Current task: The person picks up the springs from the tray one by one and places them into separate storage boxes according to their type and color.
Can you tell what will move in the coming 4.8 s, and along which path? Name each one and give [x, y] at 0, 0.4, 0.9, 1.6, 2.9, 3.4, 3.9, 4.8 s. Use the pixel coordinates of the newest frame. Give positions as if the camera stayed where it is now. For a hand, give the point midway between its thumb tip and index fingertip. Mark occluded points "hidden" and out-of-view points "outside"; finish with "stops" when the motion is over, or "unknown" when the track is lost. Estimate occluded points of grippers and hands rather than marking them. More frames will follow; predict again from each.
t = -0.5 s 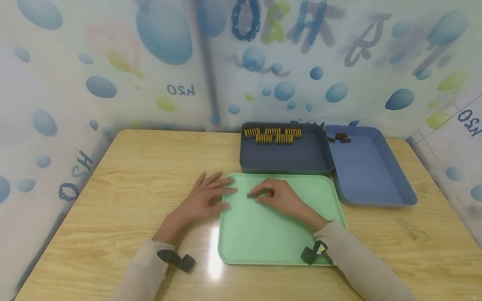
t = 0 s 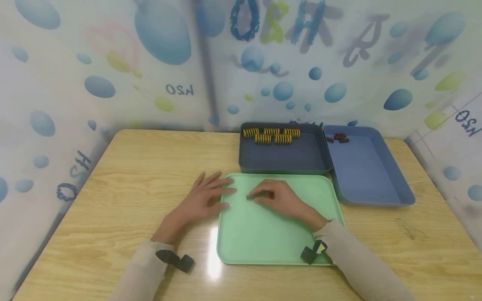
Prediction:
small brown spring: [252, 196] [254, 193] [287, 167] [330, 142] [338, 141] stops
right hand: [248, 198] [252, 192] [284, 168] [328, 145] [338, 143] [337, 145] [334, 146] [340, 144]

